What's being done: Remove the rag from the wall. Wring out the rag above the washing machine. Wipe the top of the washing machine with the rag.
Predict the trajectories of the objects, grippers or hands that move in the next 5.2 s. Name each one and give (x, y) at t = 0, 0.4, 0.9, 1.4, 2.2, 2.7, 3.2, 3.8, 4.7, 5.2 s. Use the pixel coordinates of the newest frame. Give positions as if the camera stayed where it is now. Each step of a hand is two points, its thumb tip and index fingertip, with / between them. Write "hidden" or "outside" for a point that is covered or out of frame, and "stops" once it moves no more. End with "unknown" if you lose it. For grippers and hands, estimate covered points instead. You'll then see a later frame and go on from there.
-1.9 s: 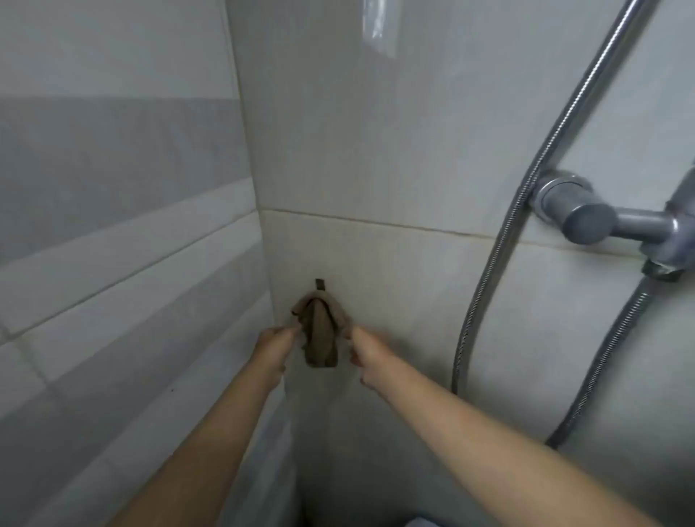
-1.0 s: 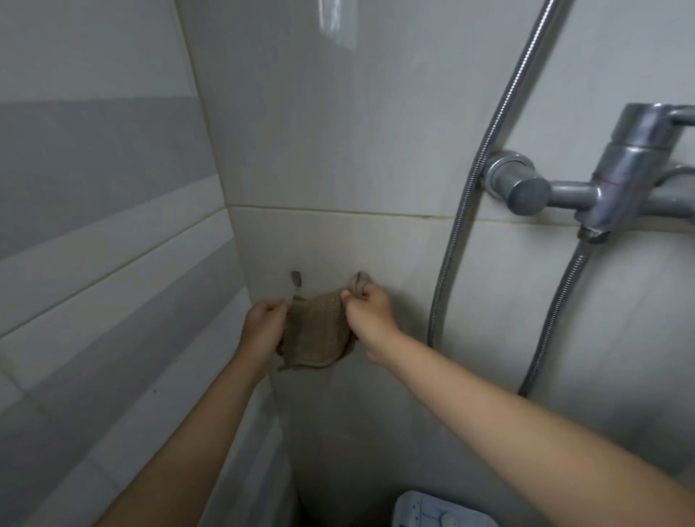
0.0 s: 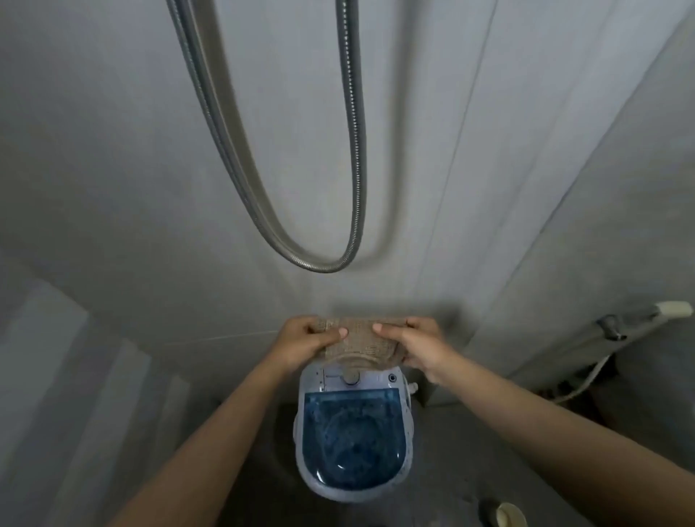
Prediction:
brown rag: (361, 341) (362, 352) (359, 368) (356, 418) (312, 369) (300, 396) (298, 444) (324, 499) (400, 371) (398, 379)
left hand: (343, 336)/(331, 342) (359, 354)/(354, 350) (357, 384)/(350, 365) (334, 433)/(329, 388) (306, 485)/(294, 409) (311, 478)/(304, 407) (310, 484)/(302, 408) (311, 477)/(301, 408) (335, 488)/(313, 410) (335, 490)/(313, 409)
right hand: (371, 330)/(381, 335) (366, 354)/(376, 349) (368, 362)/(375, 356) (345, 400)/(347, 404) (322, 373)/(317, 363) (316, 398)/(304, 391) (313, 445)/(296, 437) (342, 498)/(319, 500) (405, 378)/(396, 365) (404, 391)/(395, 374)

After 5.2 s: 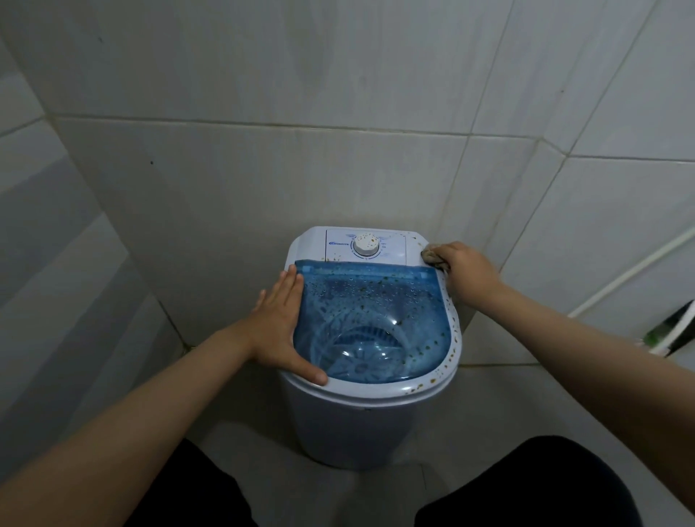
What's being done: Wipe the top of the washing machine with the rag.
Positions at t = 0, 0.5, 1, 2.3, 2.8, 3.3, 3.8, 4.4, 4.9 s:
brown rag: (434, 256) (445, 305) (442, 343) (407, 232) (408, 275) (384, 238) (371, 231) (339, 247) (297, 259)
right hand: (442, 275)/(429, 252) (449, 329)/(441, 301) (471, 419)/(463, 370) (426, 241)/(402, 229) (431, 277)/(403, 276) (402, 247)/(386, 230) (388, 234)/(369, 226) (360, 250)/(336, 244) (306, 253)/(291, 250)

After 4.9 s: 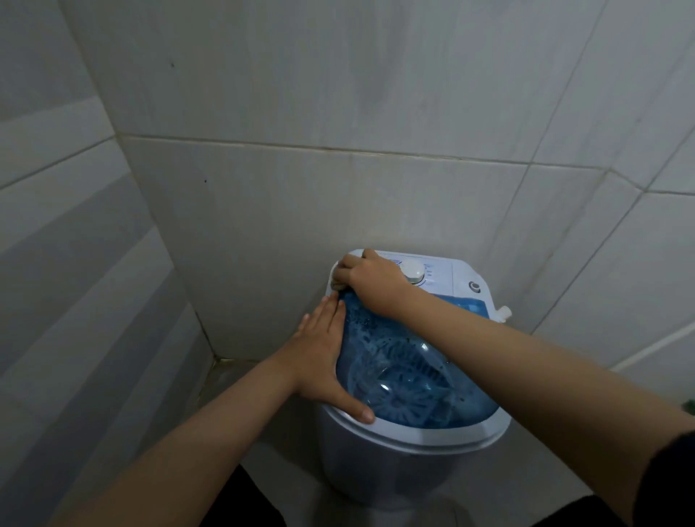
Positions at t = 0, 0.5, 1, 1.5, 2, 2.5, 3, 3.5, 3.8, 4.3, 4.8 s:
brown rag: (340, 283) (389, 299) (455, 304) (470, 374) (458, 326) (431, 331) (438, 307) (415, 332) (428, 358) (365, 295) (395, 380)
right hand: (350, 277)/(334, 273) (428, 301)/(383, 291) (484, 316)/(447, 300) (499, 405)/(468, 375) (480, 334)/(440, 327) (461, 346)/(434, 322) (461, 314)/(425, 307) (442, 342)/(414, 323) (449, 362)/(411, 357) (388, 298)/(366, 285) (424, 387)/(385, 370)

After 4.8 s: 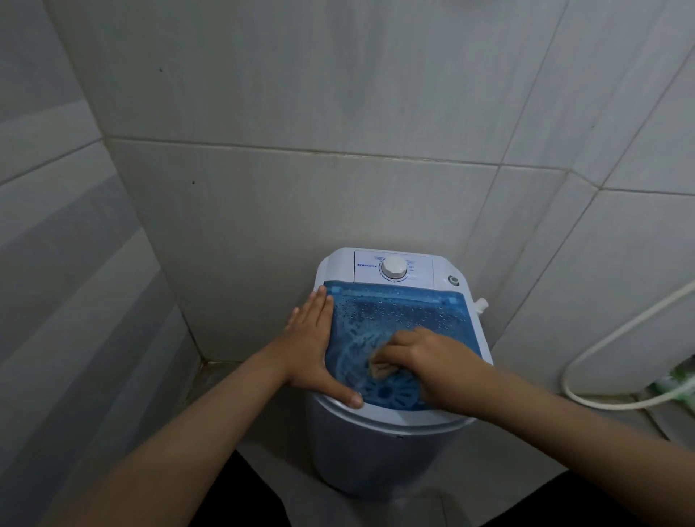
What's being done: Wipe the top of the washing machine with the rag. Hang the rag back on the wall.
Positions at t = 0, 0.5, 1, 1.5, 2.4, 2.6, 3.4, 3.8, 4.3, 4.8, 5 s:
brown rag: (381, 367) (335, 279) (351, 324) (388, 349) (405, 364) (412, 354) (452, 393) (443, 319) (429, 255) (454, 86) outside
left hand: (362, 403)/(331, 291) (363, 400)/(334, 289) (361, 401)/(330, 293) (364, 403)/(331, 292) (364, 403)/(332, 293) (363, 404)/(331, 292) (363, 403)/(332, 293) (362, 399)/(334, 293) (420, 261)/(421, 241) (430, 68)/(438, 68) outside
right hand: (408, 373)/(371, 359) (354, 279)/(339, 270) (374, 330)/(343, 317) (408, 351)/(371, 347) (407, 363)/(416, 368) (413, 348)/(415, 357) (490, 391)/(437, 385) (448, 322)/(428, 305) (429, 239)/(431, 247) (500, 60)/(480, 96) outside

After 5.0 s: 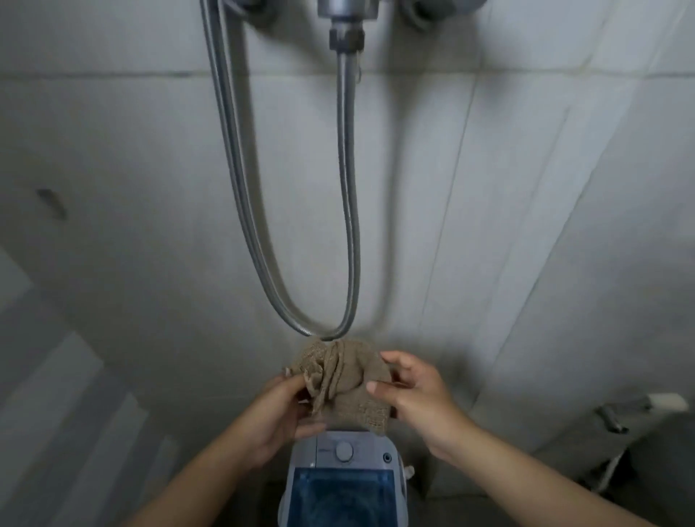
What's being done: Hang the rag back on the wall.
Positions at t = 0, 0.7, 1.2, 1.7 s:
brown rag: (343, 382) (161, 305) (46, 258) (53, 250)
left hand: (319, 377)/(330, 376) (148, 267)/(127, 257) outside/(3, 228) (21, 231)/(27, 237)
right hand: (366, 386)/(364, 367) (174, 231)/(178, 206) (80, 223)/(75, 217) (84, 229)/(76, 225)

